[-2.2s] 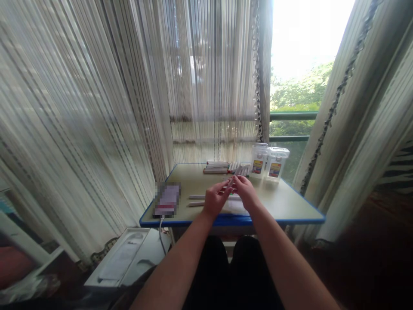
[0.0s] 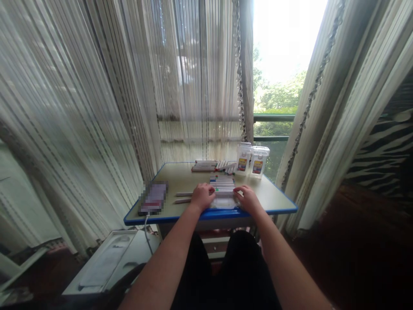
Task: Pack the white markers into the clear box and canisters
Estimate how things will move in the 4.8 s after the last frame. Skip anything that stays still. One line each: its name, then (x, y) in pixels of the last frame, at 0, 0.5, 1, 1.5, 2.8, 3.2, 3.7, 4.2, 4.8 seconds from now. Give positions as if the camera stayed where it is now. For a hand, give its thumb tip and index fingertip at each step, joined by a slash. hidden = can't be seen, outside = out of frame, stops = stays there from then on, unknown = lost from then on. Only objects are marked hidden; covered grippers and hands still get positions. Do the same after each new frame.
left hand: (213, 194)/(215, 193) (212, 197)/(215, 194) (213, 196)/(216, 195) (213, 196)/(216, 194) (213, 197)/(215, 196) (214, 196)/(216, 194) (205, 194)/(210, 194) stops

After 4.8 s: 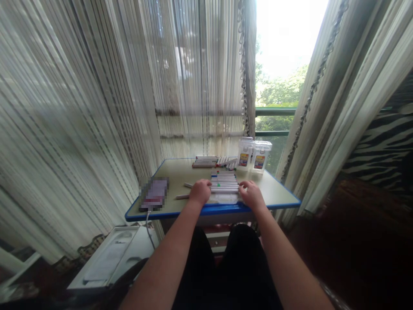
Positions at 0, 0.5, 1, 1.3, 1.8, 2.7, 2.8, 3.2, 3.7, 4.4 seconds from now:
white marker with black band: (188, 185) (188, 185) (188, 185) (188, 185) (188, 194) (187, 191) (187, 189) (187, 185) (186, 184) (191, 188)
left hand: (205, 188)/(211, 185) (206, 188)/(213, 189) (207, 188)/(213, 189) (206, 186)/(212, 185) (181, 185)/(188, 179) (184, 190)/(188, 185) (182, 189)/(187, 183) (182, 184)/(185, 180) (178, 182)/(180, 180) (191, 191)/(193, 190)
right hand: (241, 187)/(238, 187) (242, 188)/(239, 190) (242, 189)/(239, 190) (242, 188)/(239, 189) (203, 190)/(201, 186) (197, 195)/(197, 199) (197, 194)/(197, 199) (198, 191)/(200, 185) (204, 189)/(203, 180) (207, 187)/(204, 180)

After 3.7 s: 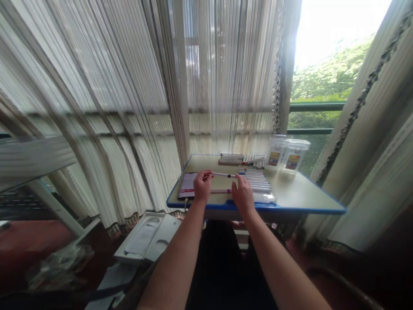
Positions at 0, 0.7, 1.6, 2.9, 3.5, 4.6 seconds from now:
white marker with black band: (223, 175) (229, 179) (218, 175) (258, 188) stops
left hand: (210, 174)/(212, 172) (223, 183)/(225, 182) (226, 180)/(224, 177) (247, 187)/(248, 187) (246, 187)/(246, 188) (246, 184)/(245, 184)
right hand: (235, 182)/(234, 173) (240, 180)/(236, 174) (231, 182)/(229, 178) (272, 188)/(269, 187) stops

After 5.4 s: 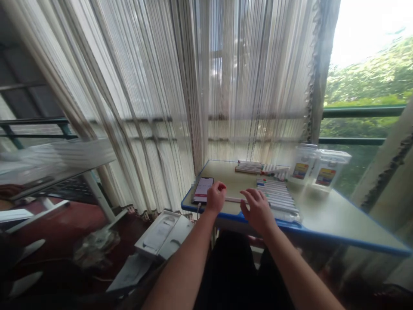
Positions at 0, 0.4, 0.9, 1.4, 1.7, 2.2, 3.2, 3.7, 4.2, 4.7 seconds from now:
white marker with purple band: (233, 200) (234, 199) (223, 181) (227, 185) (232, 188) (239, 189) (287, 202) stops
left hand: (223, 190)/(227, 189) (230, 199)/(234, 192) (225, 187)/(226, 180) (234, 189)/(231, 186) (239, 194)/(236, 191) (230, 183)/(229, 183) (274, 200)/(273, 199) (268, 199)/(267, 199) stops
right hand: (244, 202)/(240, 194) (241, 202)/(238, 201) (242, 200)/(239, 198) (237, 200)/(238, 197) (240, 198)/(239, 194) (249, 195)/(246, 189) (302, 208)/(295, 203) (300, 212)/(290, 207) (299, 215)/(292, 207) (299, 216)/(291, 207)

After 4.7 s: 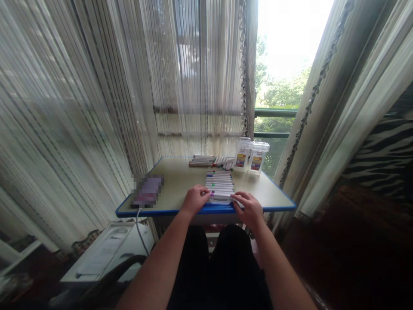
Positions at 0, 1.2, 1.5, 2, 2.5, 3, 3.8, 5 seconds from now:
left hand: (211, 193)/(211, 192) (210, 194)/(211, 194) (206, 194)/(210, 193) (201, 195)/(210, 195) (203, 195)/(210, 197) (202, 195)/(209, 197) (202, 195)/(208, 191) (213, 209)/(212, 202)
right hand: (235, 201)/(230, 196) (236, 201)/(231, 195) (237, 200)/(235, 191) (238, 200)/(232, 196) (238, 200)/(231, 195) (237, 200)/(231, 197) (236, 200)/(234, 194) (239, 211)/(239, 205)

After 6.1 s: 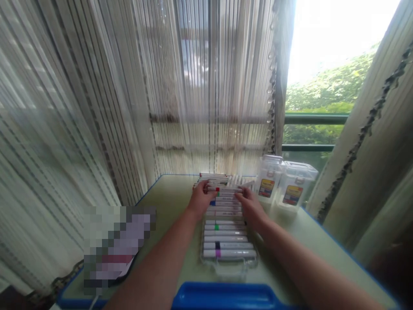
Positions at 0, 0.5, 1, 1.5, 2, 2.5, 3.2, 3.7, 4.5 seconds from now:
clear hinged marker box: (226, 226) (230, 224) (235, 235) (240, 242) (245, 246) (242, 250) (240, 245) (236, 240) (242, 239)
left hand: (217, 193)/(213, 182) (220, 202)/(218, 195) (221, 220)/(222, 216) (222, 241)/(226, 234) (221, 265)/(232, 247) (231, 271)/(233, 248) (229, 274)/(233, 244) (227, 267)/(230, 243) (259, 255)/(233, 227)
right hand: (237, 193)/(235, 188) (245, 198)/(246, 191) (252, 220)/(247, 212) (261, 270)/(248, 239) (265, 265)/(253, 242) (266, 264)/(253, 241) (267, 258)/(252, 237) (266, 250)/(250, 234) (263, 247)/(251, 228)

